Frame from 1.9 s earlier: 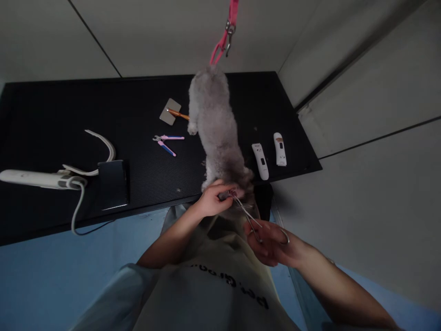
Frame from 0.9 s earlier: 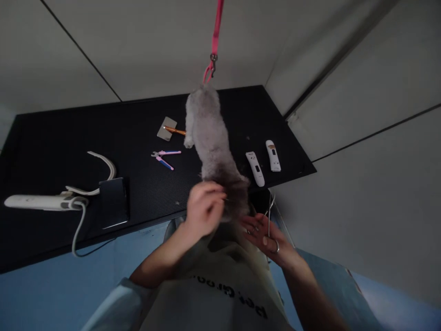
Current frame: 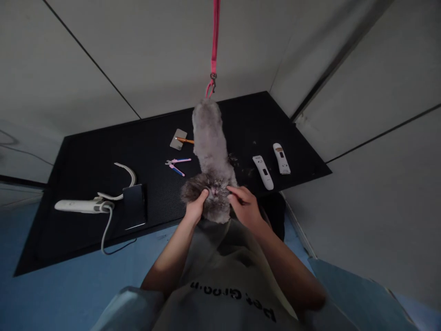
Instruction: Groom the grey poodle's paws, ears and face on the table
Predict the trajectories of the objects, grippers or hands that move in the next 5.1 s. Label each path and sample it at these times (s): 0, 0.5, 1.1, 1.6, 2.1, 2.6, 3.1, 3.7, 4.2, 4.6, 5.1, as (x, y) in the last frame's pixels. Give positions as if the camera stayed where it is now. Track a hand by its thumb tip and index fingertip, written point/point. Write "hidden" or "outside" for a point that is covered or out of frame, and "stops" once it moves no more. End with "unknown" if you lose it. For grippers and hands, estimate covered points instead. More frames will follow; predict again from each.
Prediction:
small steel forceps: (242, 225) (220, 229) (236, 219) (223, 222) (224, 225) (231, 227) (230, 229) (232, 228) (236, 227) (229, 227) (230, 228)
left hand: (207, 188)/(203, 185) (213, 191)/(218, 191) (217, 203)/(213, 194) (220, 203)/(216, 195) (221, 204)/(217, 195) (221, 204)/(218, 196) (222, 204)/(218, 195) (222, 204)/(219, 195) (223, 204)/(221, 195) (223, 206)/(221, 197) (226, 207)/(224, 198)
right hand: (230, 196)/(226, 190) (214, 218)/(210, 221) (230, 232)/(231, 214) (225, 240)/(221, 219) (227, 243)/(221, 224) (233, 244)/(228, 222) (234, 248)/(228, 225) (236, 243)/(233, 221) (240, 247)/(234, 226) (229, 245)/(224, 227) (226, 242)/(224, 227)

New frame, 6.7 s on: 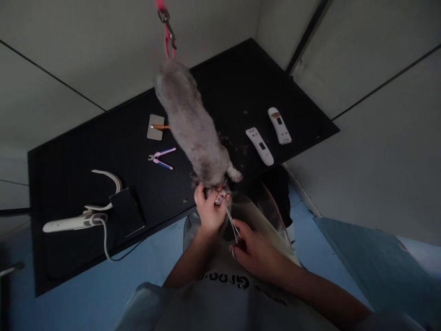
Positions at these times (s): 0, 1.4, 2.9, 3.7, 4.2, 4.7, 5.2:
small steel forceps: (232, 225) (228, 220) (208, 183) (230, 191) (228, 214) (235, 214) (234, 213)
grey poodle: (194, 131) (195, 131) (197, 139) (194, 130) stops
left hand: (225, 195)/(220, 188) (222, 195)/(217, 188) (184, 201)/(190, 200) (219, 186)/(215, 181) (217, 191)/(210, 183) stops
right hand: (234, 247)/(227, 224) (235, 239)/(223, 223) (209, 192)/(211, 192) (221, 197)/(223, 201) (238, 234)/(227, 209) (242, 228)/(230, 205) (243, 228)/(228, 207)

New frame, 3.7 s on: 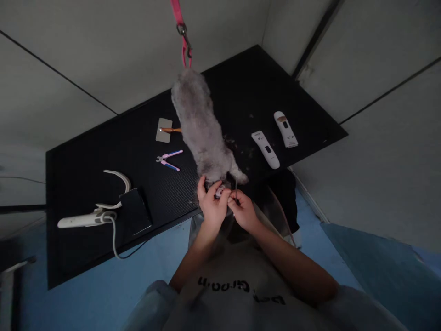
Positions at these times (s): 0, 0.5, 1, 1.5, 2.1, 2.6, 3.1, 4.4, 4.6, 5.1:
small steel forceps: (236, 194) (234, 217) (241, 217) (240, 216) (236, 213) (236, 214) (238, 212) (234, 224) (231, 224) (234, 219)
left hand: (225, 189)/(221, 183) (223, 194)/(217, 186) (225, 195)/(220, 186) (223, 196)/(219, 188) stops
right hand: (227, 199)/(229, 204) (244, 237)/(233, 212) (248, 231)/(236, 208) (250, 231)/(234, 210) (246, 230)/(234, 209) (246, 228)/(233, 207) (249, 227)/(234, 207) (232, 236)/(228, 221) (230, 241)/(225, 221) (232, 239)/(229, 221)

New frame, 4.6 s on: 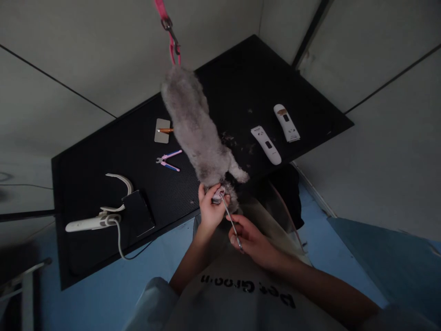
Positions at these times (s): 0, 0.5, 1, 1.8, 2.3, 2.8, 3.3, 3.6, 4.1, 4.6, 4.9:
small steel forceps: (232, 222) (235, 218) (235, 215) (237, 226) (234, 225) (236, 220) (245, 195) hidden hidden hidden (241, 178)
grey poodle: (196, 133) (197, 134) (199, 135) (198, 135) (197, 136) (198, 136) stops
right hand: (230, 241)/(226, 220) (233, 238)/(230, 219) (235, 235)/(232, 219) (234, 242)/(231, 224) (232, 242)/(230, 224) (232, 237)/(231, 220) (238, 204)/(240, 204) (219, 189)/(223, 192) (222, 189)/(225, 193) (225, 183)/(228, 188) (232, 180)/(236, 190)

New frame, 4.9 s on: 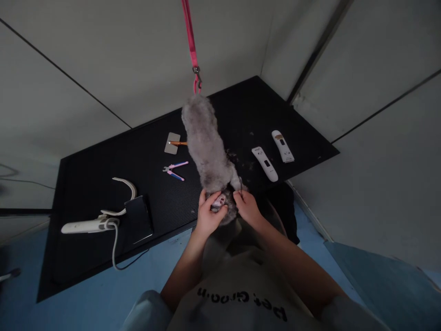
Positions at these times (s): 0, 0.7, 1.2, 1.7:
small steel forceps: (241, 190) (246, 179) (305, 167) (311, 153)
grey poodle: (208, 152) (210, 156) (210, 165) hidden
left hand: (224, 204)/(220, 192) (250, 180)/(249, 187) (179, 177)/(182, 179) unknown
right hand: (234, 192)/(236, 202) (250, 207)/(248, 186) (294, 181)/(306, 168) (308, 165)/(309, 161)

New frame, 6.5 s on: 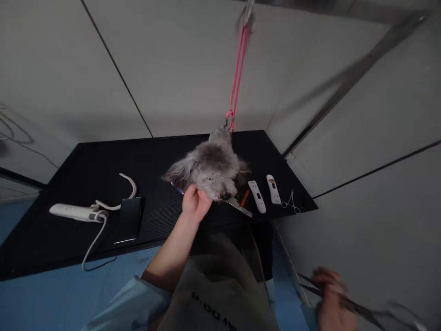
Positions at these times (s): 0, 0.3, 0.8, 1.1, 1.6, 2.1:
long grooming scissors: hidden (262, 247) (243, 267) (250, 276) (262, 236) (225, 202)
grey poodle: (212, 167) (213, 169) (213, 169) (211, 164) (205, 170) (202, 174)
left hand: (199, 178)/(203, 175) (199, 181)/(202, 176) (210, 181)/(216, 180) (212, 176)/(215, 175) (204, 181)/(207, 182) (199, 191)/(198, 190)

